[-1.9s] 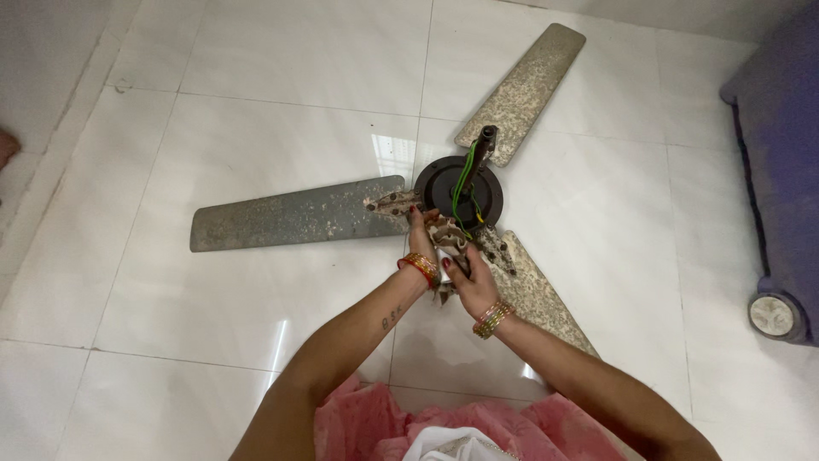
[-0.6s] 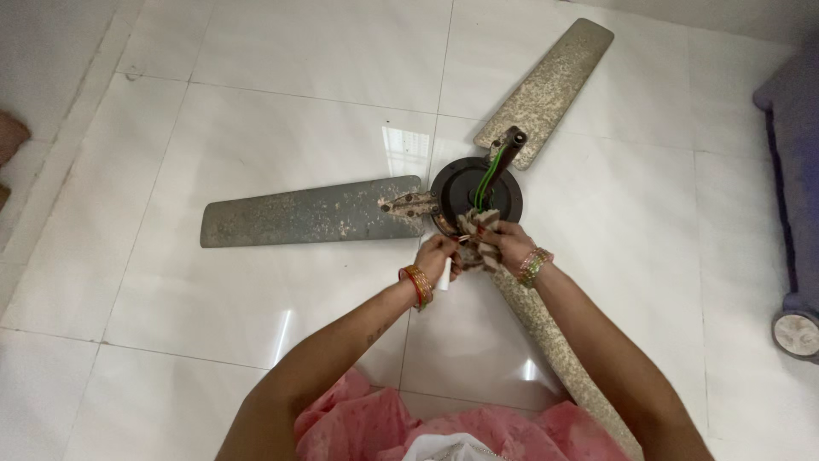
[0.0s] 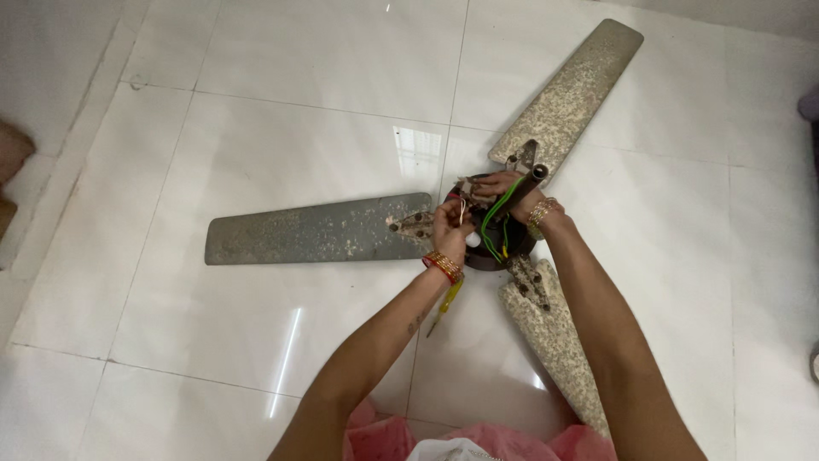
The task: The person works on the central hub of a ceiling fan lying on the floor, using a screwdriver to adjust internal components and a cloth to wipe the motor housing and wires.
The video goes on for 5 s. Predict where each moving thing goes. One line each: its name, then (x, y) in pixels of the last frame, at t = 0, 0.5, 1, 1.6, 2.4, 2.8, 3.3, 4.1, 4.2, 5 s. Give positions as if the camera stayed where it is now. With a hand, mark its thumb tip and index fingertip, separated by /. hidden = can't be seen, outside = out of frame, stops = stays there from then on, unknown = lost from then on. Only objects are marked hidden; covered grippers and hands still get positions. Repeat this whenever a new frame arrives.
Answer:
brown patterned cloth: (471, 191) (509, 175) (519, 255) (502, 226) (483, 161) (468, 169) (453, 250) (472, 233) (482, 232) (494, 251)
white cylindrical capacitor: (471, 238) (469, 221) (475, 230) (463, 233) (468, 209) (467, 209) (454, 217) (453, 218) (456, 226) (461, 238)
green fan wires: (493, 214) (493, 214) (493, 214) (493, 214) (485, 179) (482, 179) (496, 260) stops
left hand: (472, 226)/(461, 203) (482, 212)/(456, 203) (471, 223)/(466, 219) (453, 209)/(461, 212) (459, 180)/(466, 182) (460, 182)/(466, 182) (443, 191)/(449, 193) (438, 205)/(443, 204) (440, 208)/(443, 205) (454, 227)/(446, 213)
right hand: (489, 193)/(478, 179) (525, 206)/(515, 185) (524, 251)/(515, 241) (489, 255)/(492, 237) (459, 171)/(468, 163) (452, 215)/(459, 196) (471, 271)/(447, 258) (493, 264)/(469, 248) (510, 257)/(488, 241) (508, 281)/(488, 265)

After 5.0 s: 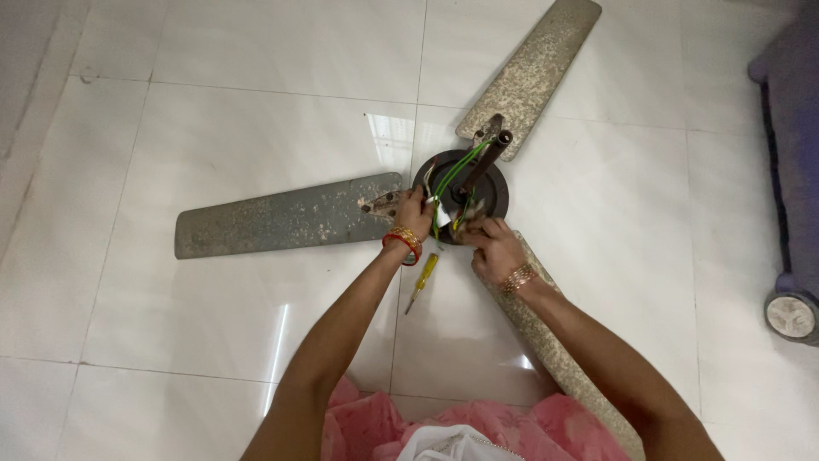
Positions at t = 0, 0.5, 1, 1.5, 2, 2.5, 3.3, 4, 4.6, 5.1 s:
brown patterned cloth: (471, 224) (505, 179) (492, 204) (434, 234) (437, 238) (487, 202) (434, 179) (488, 173) (458, 205) (453, 157)
white cylindrical capacitor: (439, 214) (441, 219) (438, 212) (407, 182) (407, 185) (429, 213) (454, 223) (442, 223) (428, 218) (418, 179)
left hand: (432, 203)/(423, 190) (433, 211)/(426, 200) (431, 206)/(426, 197) (410, 192)/(412, 176) (412, 194)/(410, 179) (430, 206)/(423, 194) (455, 219)/(440, 195) (444, 222)/(431, 205) (429, 204)/(426, 199) (425, 180)/(426, 169)
right hand: (486, 253)/(465, 238) (506, 222)/(496, 188) (500, 233)/(488, 212) (450, 250)/(442, 228) (450, 251)/(435, 249) (500, 214)/(492, 202) (469, 175)/(440, 176) (497, 210)/(486, 182) (452, 241)/(444, 213) (420, 179)/(446, 158)

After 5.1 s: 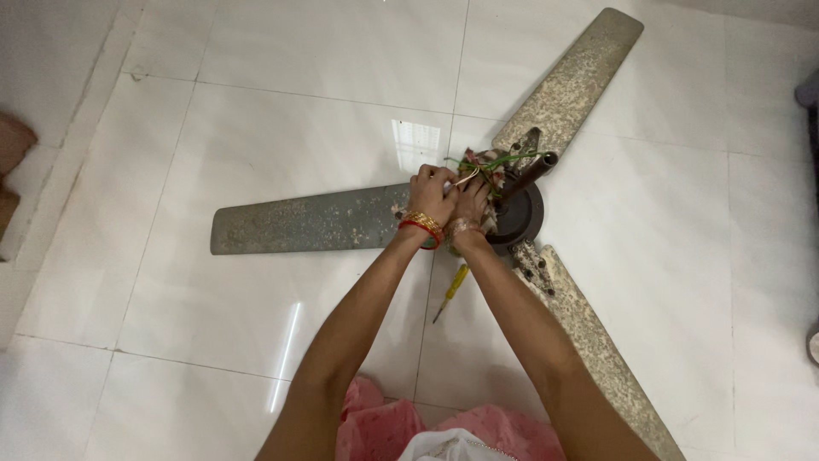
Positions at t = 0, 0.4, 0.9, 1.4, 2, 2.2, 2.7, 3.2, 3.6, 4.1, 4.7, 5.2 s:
brown patterned cloth: (481, 166) (470, 169) (456, 233) (519, 245) (522, 208) (558, 184) (507, 163) (529, 217) (509, 251) (469, 264) (461, 239) (459, 171)
white cylindrical capacitor: (447, 188) (448, 199) (449, 213) (480, 231) (474, 238) (477, 239) (481, 238) (477, 240) (473, 234) (458, 228) hidden hidden
left hand: (453, 189)/(455, 179) (450, 191)/(453, 183) (447, 202)/(447, 198) (465, 219)/(465, 215) (466, 231)/(450, 208) (470, 238)/(453, 210) (473, 242)/(458, 214) (467, 241)/(452, 214) (459, 243)/(440, 217) (453, 224)/(445, 217) (443, 210)/(439, 207) (450, 189)/(443, 184)
right hand: (446, 187)/(474, 167) (449, 212)/(453, 184) (471, 265)/(450, 252) (535, 264)/(529, 252) (543, 245)/(515, 221) (568, 200)/(565, 176) (524, 198)/(506, 169) (526, 262)/(526, 223) (500, 276)/(489, 260) (489, 285)/(467, 273) (484, 261)/(466, 243) (453, 201)/(452, 174)

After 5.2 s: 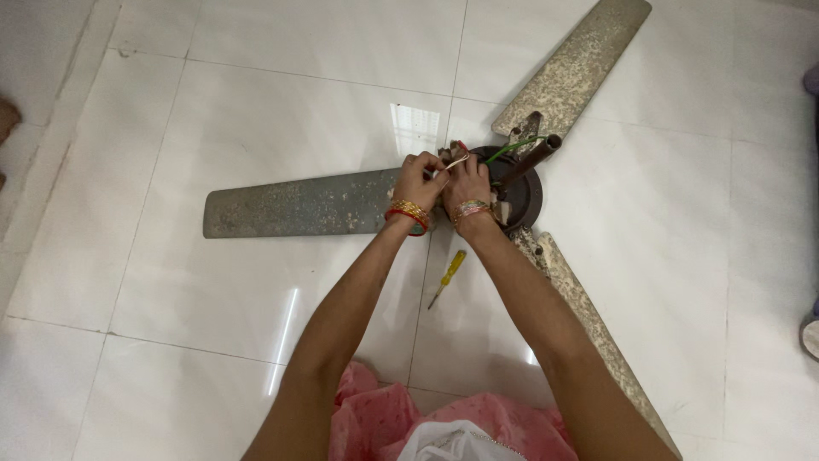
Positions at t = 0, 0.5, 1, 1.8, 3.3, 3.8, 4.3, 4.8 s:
brown patterned cloth: (456, 156) (450, 202) (440, 223) (460, 155) (479, 240) (524, 236) (528, 206) (523, 224)
white cylindrical capacitor: hidden (427, 192) (430, 191) (437, 189) (447, 209) (453, 221) (449, 215) (446, 215)
left hand: (446, 173)/(439, 168) (432, 174)/(426, 174) (434, 170)/(427, 171) (443, 170)/(438, 168) (441, 192)/(440, 194) (447, 203)/(438, 196) (449, 218)/(436, 195) (447, 216)/(428, 192)
right hand: (449, 186)/(449, 159) (456, 236)/(460, 222) (454, 232)/(447, 223) (455, 183)/(456, 164) (499, 257)/(486, 244) (541, 240)/(528, 220) (527, 238)/(526, 202) (544, 220)/(533, 205)

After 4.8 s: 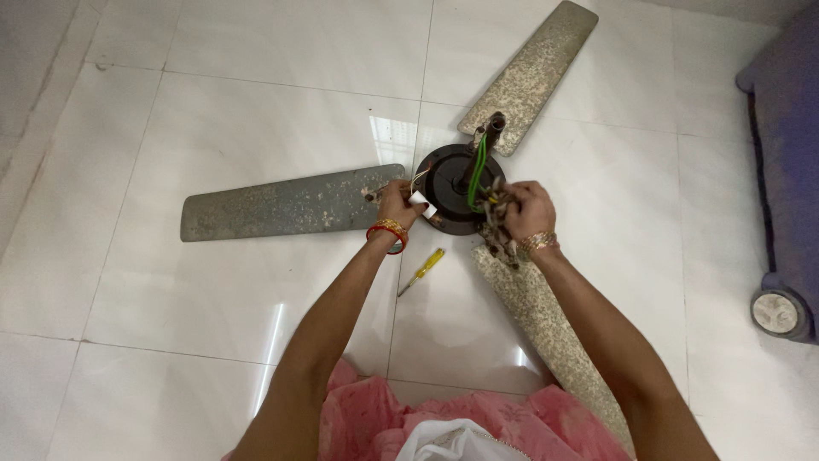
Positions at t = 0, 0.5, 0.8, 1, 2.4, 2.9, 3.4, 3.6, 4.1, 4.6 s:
brown patterned cloth: (498, 209) (478, 201) (468, 253) (505, 200) (421, 214) (441, 148) (457, 144) (460, 171) (467, 224) (568, 174)
white cylindrical capacitor: (424, 205) (423, 201) (431, 207) (429, 206) (426, 180) (440, 176) (442, 181) (437, 180) (436, 201) (443, 215)
left hand: (425, 205)/(406, 184) (427, 209)/(411, 172) (437, 219)/(422, 169) (437, 218)/(422, 168) (437, 184)/(433, 162) (449, 183)/(446, 159) (450, 192)/(452, 167) (445, 191)/(443, 165) (445, 209)/(423, 172) (456, 222)/(435, 176)
right hand: (517, 203)/(506, 190) (483, 221)/(468, 199) (488, 247)/(465, 242) (524, 193)/(512, 184) (427, 247)/(418, 226) (430, 189)/(437, 159) (441, 182)/(447, 166) (438, 208)/(438, 195) (495, 236)/(491, 224) (585, 194)/(594, 176)

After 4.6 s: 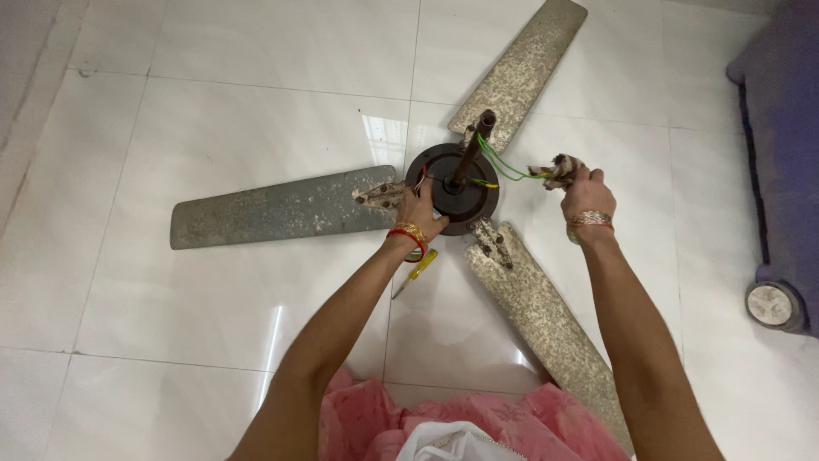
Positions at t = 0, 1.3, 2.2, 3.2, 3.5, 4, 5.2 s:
brown patterned cloth: (558, 172) (477, 163) (467, 239) (485, 172) (488, 173) (497, 163) (521, 179)
green fan wires: (498, 161) (465, 139) (438, 179) (455, 172) (460, 174) (469, 160) (484, 221)
left hand: (448, 221)/(426, 176) (451, 183)/(461, 181) (447, 182)/(454, 174) (472, 142)/(478, 138) (476, 143)/(484, 135) (472, 116)/(480, 115) (477, 119)/(482, 91)
right hand: (575, 191)/(583, 173) (490, 188)/(479, 173) (462, 226)/(458, 208) (493, 132)/(491, 136) (495, 139)/(491, 104) (494, 129)/(497, 100) (512, 151)/(507, 148)

